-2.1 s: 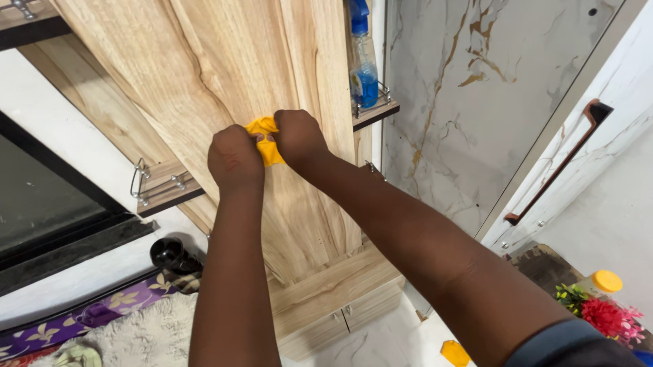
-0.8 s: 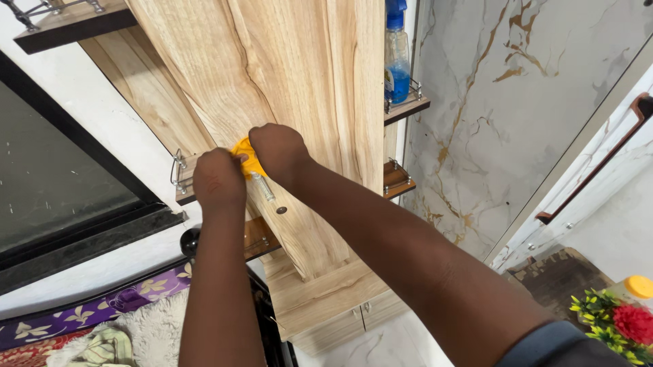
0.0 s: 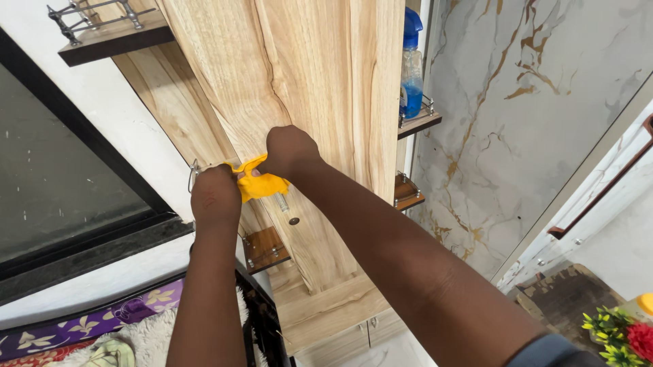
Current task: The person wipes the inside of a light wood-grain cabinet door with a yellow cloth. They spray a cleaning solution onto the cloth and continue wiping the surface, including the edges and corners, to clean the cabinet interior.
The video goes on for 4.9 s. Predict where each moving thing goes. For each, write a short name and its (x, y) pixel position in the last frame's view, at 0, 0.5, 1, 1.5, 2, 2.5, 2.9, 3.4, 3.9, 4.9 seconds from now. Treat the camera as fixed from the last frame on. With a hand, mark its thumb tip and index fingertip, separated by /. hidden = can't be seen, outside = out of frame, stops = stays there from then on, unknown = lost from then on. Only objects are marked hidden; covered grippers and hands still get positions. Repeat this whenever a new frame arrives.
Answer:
yellow cloth: (259, 180) (263, 177) (276, 181) (274, 184) (273, 185) (269, 179) (265, 185) (269, 175) (268, 181) (268, 181)
left hand: (235, 173)/(232, 178) (248, 173)/(235, 162) (253, 164)/(251, 159) (247, 164)/(245, 158) (245, 143)/(247, 143) (260, 169)/(251, 150) (257, 176)/(247, 159) (244, 99)/(276, 61) (233, 119)/(277, 63) (229, 111)/(278, 63)
right hand: (256, 178)/(275, 156) (258, 174)/(278, 154) (272, 168)/(286, 164) (269, 170)/(283, 167) (275, 170)/(287, 169) (270, 164)/(287, 166) (268, 171)/(289, 167) (270, 160)/(288, 168) (264, 172)/(281, 164) (278, 178)/(275, 176)

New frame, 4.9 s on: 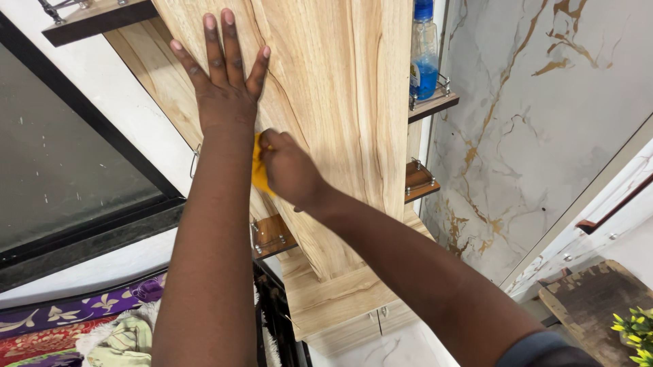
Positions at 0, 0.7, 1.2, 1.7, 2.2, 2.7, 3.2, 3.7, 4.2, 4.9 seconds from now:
yellow cloth: (260, 166) (268, 161) (286, 163) (300, 159) (308, 158) (324, 151) (332, 149) (359, 141) (382, 133) (385, 128)
left hand: (217, 93)/(267, 39) (229, 98)/(268, 36) (252, 98)/(264, 43) (240, 112)/(254, 49) (255, 123)/(248, 54) (279, 153)/(247, 63) (283, 158)/(254, 70) (273, 149)/(253, 75) (277, 156)/(256, 83) (266, 149)/(259, 85)
right hand: (271, 164)/(268, 162) (280, 166)/(283, 162) (307, 157)/(302, 154) (316, 150)/(314, 151) (314, 154)/(316, 152) (322, 145)/(327, 141) (335, 149)/(334, 143) (363, 143)/(363, 141) (384, 131)/(384, 126) (389, 124)/(388, 118)

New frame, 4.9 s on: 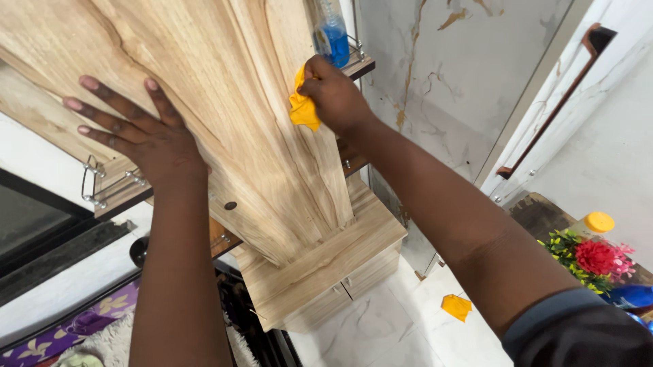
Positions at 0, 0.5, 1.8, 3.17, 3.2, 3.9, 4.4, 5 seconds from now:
yellow cloth: (302, 103) (318, 98) (265, 129) (248, 160) (252, 157) (320, 121) (282, 75) (242, 12)
left hand: (174, 147)/(140, 74) (162, 122)/(140, 72) (180, 131)/(161, 70) (218, 145)/(176, 72) (218, 146)/(176, 72) (221, 154)/(176, 76) (221, 154)/(177, 75) (191, 115)/(168, 79)
right hand: (305, 98)/(303, 91) (329, 86)/(323, 84) (270, 138)/(265, 130) (256, 153)/(257, 152) (259, 148)/(261, 148) (327, 113)/(339, 112) (293, 87)/(300, 70) (265, 11)/outside

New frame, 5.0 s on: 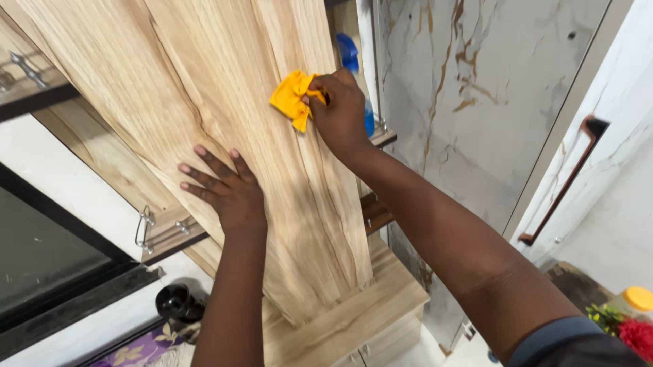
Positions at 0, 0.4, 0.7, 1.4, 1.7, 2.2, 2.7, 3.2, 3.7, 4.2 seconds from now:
yellow cloth: (294, 98) (288, 59) (285, 60) (303, 64) (311, 45) (325, 44) (355, 16) outside outside outside
left hand: (239, 171)/(227, 143) (239, 165)/(230, 140) (283, 146)/(259, 78) (313, 129)/(295, 27) (309, 129)/(295, 27) (342, 101)/(299, 34) (346, 25)/(323, 2) outside outside outside
right hand: (311, 98)/(313, 85) (303, 62)/(310, 55) (302, 62)/(313, 53) (309, 60)/(316, 47) (309, 20)/(319, 17) (322, 1)/outside outside outside outside outside

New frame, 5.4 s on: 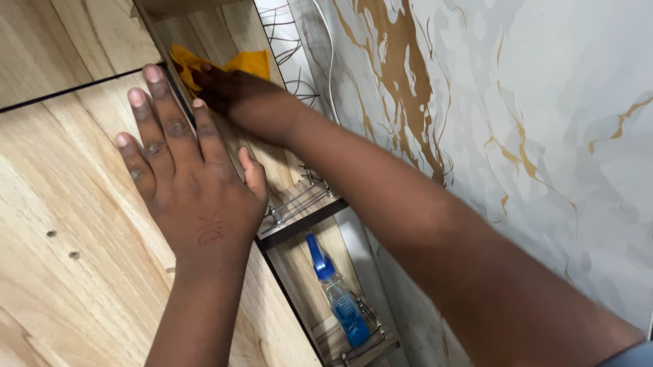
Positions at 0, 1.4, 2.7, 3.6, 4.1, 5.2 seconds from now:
yellow cloth: (219, 67) (240, 45) (194, 79) (216, 99) (242, 84) (223, 102)
left hand: (236, 149)/(192, 115) (227, 159)/(194, 105) (217, 166)/(201, 135) (217, 173)/(213, 155) (220, 179)/(207, 141) (213, 188)/(220, 178)
right hand: (209, 103)/(197, 77) (227, 60)/(219, 42) (200, 107)/(195, 99) (222, 131)/(218, 116) (243, 116)/(238, 109) (239, 127)/(229, 116)

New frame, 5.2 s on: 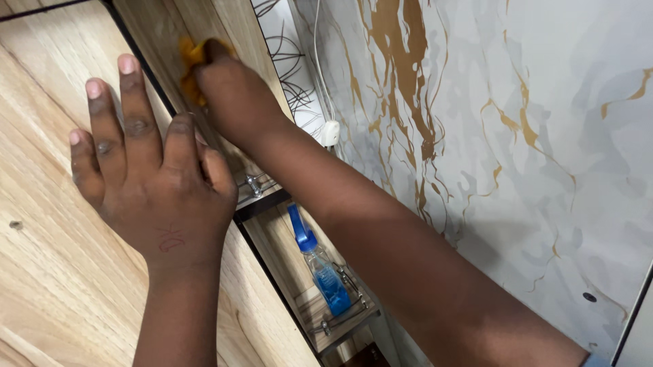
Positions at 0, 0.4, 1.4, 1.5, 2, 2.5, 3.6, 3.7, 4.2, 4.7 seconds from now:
yellow cloth: (196, 63) (199, 59) (266, 53) (249, 50) (210, 104) (279, 77) (222, 161) (222, 159) (219, 146) hidden
left hand: (181, 160)/(189, 149) (180, 162)/(188, 146) (171, 167)/(179, 145) (170, 167)/(178, 145) (179, 165)/(187, 152) (185, 167)/(183, 129) (194, 158)/(158, 114) (194, 156)/(155, 112) (190, 159)/(149, 113) (186, 158)/(148, 117)
right hand: (215, 93)/(203, 80) (206, 87)/(198, 73) (249, 89)/(243, 82) (239, 91)/(231, 84) (218, 113)/(208, 100) (250, 99)/(245, 87) (232, 155)/(223, 146) (237, 148)/(227, 140) (231, 153)/(226, 139) (236, 164)/(231, 158)

